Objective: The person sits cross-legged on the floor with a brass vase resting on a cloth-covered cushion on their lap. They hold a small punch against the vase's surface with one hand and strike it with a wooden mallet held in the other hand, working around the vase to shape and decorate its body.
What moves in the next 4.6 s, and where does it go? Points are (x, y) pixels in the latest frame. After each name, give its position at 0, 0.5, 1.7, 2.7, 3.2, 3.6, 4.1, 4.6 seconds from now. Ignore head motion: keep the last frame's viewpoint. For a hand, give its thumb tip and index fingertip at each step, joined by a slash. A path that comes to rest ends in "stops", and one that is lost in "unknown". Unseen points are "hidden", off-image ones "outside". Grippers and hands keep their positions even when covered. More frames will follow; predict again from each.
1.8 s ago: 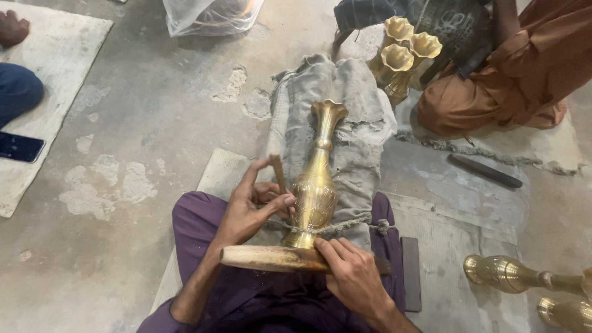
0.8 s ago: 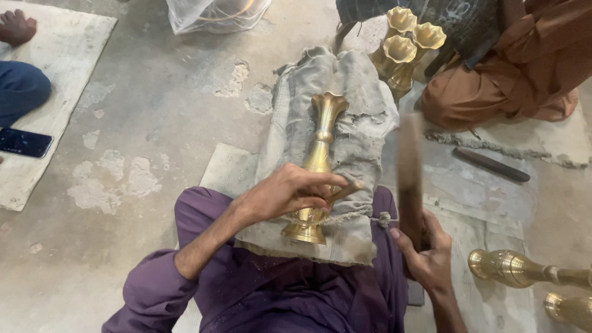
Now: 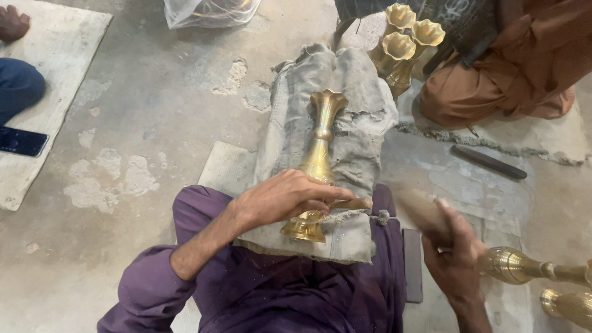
small metal punch: (350, 203) (330, 184) (298, 180) (333, 183) (301, 169) (303, 171) (305, 169) (311, 170)
long wooden mallet stick: (427, 218) (434, 181) (384, 152) (428, 165) (419, 185) (403, 150) (410, 142) (402, 143)
left hand: (327, 215)/(355, 196) (320, 204)/(330, 172) (315, 195)/(296, 169) (321, 203)/(329, 173) (313, 188)/(299, 157) (314, 189)/(301, 158) (315, 189)/(303, 160) (319, 192)/(311, 162)
right hand: (426, 229)/(440, 202) (431, 205)/(453, 171) (427, 175)/(404, 133) (432, 195)/(426, 150) (422, 202)/(400, 162) (416, 175)/(394, 131) (422, 159)/(397, 118) (423, 170)/(407, 127)

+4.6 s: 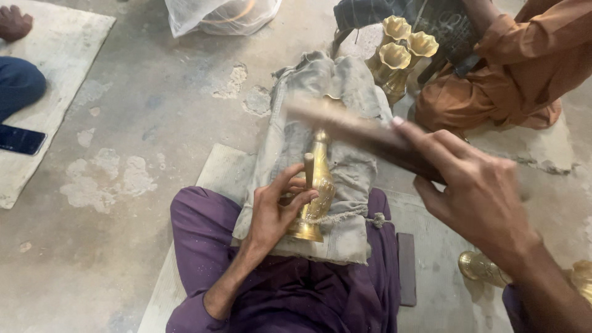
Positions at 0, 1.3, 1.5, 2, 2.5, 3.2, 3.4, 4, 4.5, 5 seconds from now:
small metal punch: (309, 173) (344, 192) (345, 190) (341, 189) (326, 174) (338, 182) (336, 178) (337, 183) (329, 180) (331, 193)
long wooden mallet stick: (398, 148) (401, 204) (403, 203) (403, 201) (464, 203) (433, 181) (419, 188) (413, 194) (415, 187) (410, 202)
left hand: (316, 195)/(309, 166) (326, 207)/(349, 180) (326, 206)/(347, 177) (323, 205)/(341, 177) (317, 192)/(328, 162) (320, 197)/(345, 170) (321, 194)/(340, 169) (320, 197)/(342, 171) (317, 194)/(331, 166) (321, 203)/(338, 186)
right hand: (417, 175)/(402, 132) (410, 224)/(423, 198) (412, 221)/(424, 199) (416, 224)/(424, 198) (394, 240)/(415, 207) (422, 217)/(444, 178) (430, 211)/(434, 174) (426, 214)/(423, 175) (429, 204)/(427, 167) (429, 213)/(426, 185)

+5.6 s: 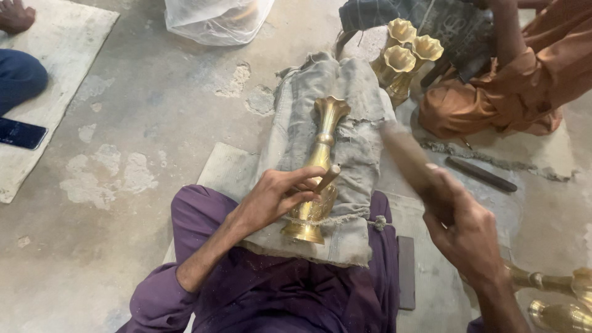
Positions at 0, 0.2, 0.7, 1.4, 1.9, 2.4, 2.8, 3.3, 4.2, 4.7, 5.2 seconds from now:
small metal punch: (326, 180) (331, 187) (320, 180) (303, 167) (307, 170) (307, 172) (303, 172) (306, 175) (305, 184) (314, 183) (317, 189)
long wooden mallet stick: (423, 176) (427, 180) (420, 173) (408, 171) (428, 154) (430, 155) (410, 146) (416, 153) (432, 174) (427, 175) (410, 180)
left hand: (314, 198)/(326, 170) (318, 202)/(334, 176) (313, 197)/(321, 171) (314, 186)/(302, 160) (315, 187)/(306, 160) (315, 189)/(306, 161) (316, 191)/(302, 163) (317, 194)/(306, 167) (315, 199)/(305, 177) (319, 198)/(314, 172) (320, 205)/(317, 180)
right hand: (426, 210)/(434, 170) (422, 209)/(429, 170) (427, 198)/(431, 158) (413, 178)/(389, 152) (420, 157)/(399, 122) (426, 156)/(396, 133) (427, 164)/(403, 123) (429, 169)/(407, 130) (433, 179)/(403, 151) (441, 187)/(417, 153) (437, 199)/(419, 163)

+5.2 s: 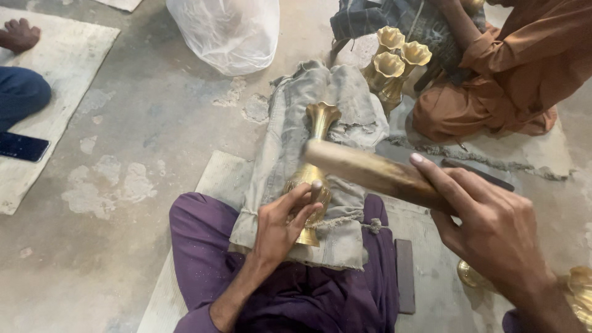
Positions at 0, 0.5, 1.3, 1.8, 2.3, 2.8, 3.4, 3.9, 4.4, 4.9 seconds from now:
small metal punch: (314, 194) (231, 201) (231, 205) (226, 203) (238, 209) (223, 215) (237, 195) (277, 175) (320, 177) (325, 179)
long wooden mallet stick: (402, 182) (416, 244) (413, 259) (377, 242) (374, 234) (380, 240) (290, 292) (284, 295) (429, 264) (410, 194)
engraved brass vase: (311, 176) (311, 176) (311, 176) (311, 176) (311, 176) (311, 176) (311, 184) (308, 187) (309, 195) (309, 195)
left hand: (317, 209)/(313, 185) (246, 213)/(234, 193) (247, 217)/(236, 198) (231, 193)/(244, 199) (246, 198)/(247, 214) (234, 211)/(232, 225) (237, 205)/(242, 195) (284, 196)/(276, 169) (315, 198)/(317, 168) (316, 204)/(323, 172)
right hand: (431, 200)/(410, 165) (396, 268)/(406, 241) (361, 270)/(371, 267) (354, 253)/(356, 249) (345, 241)/(351, 239) (355, 271)/(363, 266) (309, 284)/(301, 268) (309, 292)/(300, 271) (349, 271)/(361, 266) (401, 234)/(409, 209)

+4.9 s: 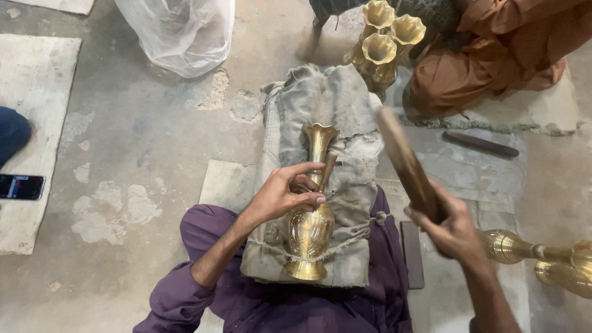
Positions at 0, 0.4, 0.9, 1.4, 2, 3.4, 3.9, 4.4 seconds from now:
small metal punch: (327, 173) (328, 174) (337, 178) (350, 190) (356, 211) (352, 200) (341, 176) (310, 166)
long wooden mallet stick: (413, 173) (407, 150) (416, 156) (427, 198) (465, 235) (432, 201) (418, 176) (401, 130)
left hand: (321, 200)/(323, 165) (323, 201)/(326, 166) (328, 204)/(337, 170) (334, 209)/(353, 179) (333, 219)/(361, 201) (331, 213)/(354, 188) (331, 201)/(339, 169) (316, 190)/(307, 162)
right hand: (407, 215)/(413, 188) (413, 189)/(412, 146) (424, 198)/(419, 151) (429, 223)/(440, 182) (440, 232)/(455, 209) (438, 222)/(454, 187) (426, 195)/(417, 150) (400, 145)/(371, 105)

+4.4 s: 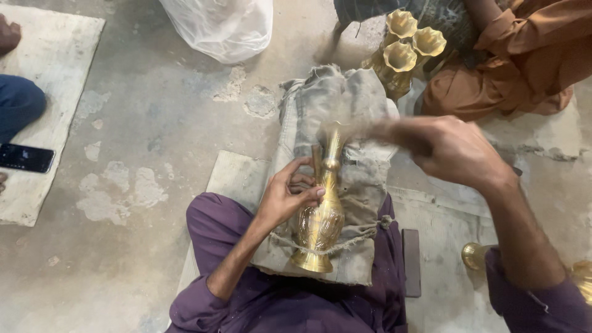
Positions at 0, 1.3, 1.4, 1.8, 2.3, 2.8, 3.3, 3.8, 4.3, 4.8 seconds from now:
small metal punch: (317, 166) (321, 168) (327, 170) (335, 171) (339, 172) (326, 167) (320, 167) (317, 168) (307, 174) (305, 185)
long wooden mallet stick: (412, 139) (411, 147) (415, 130) (434, 170) (427, 181) (430, 172) (412, 144) (414, 142) (408, 138) (408, 140)
left hand: (321, 190)/(315, 162) (324, 193)/(320, 162) (327, 196)/(326, 165) (330, 197)/(333, 163) (330, 198)/(336, 166) (327, 191)/(325, 159) (325, 191)/(320, 163) (324, 192)/(317, 164) (320, 196)/(307, 171) (321, 203)/(303, 179)
right hand: (409, 153)/(384, 111) (419, 149)/(394, 125) (421, 163)/(402, 124) (435, 188)/(423, 144) (429, 200)/(420, 160) (430, 197)/(433, 153) (412, 165)/(398, 125) (421, 151)/(385, 122) (412, 145)/(371, 120) (414, 140)/(374, 122)

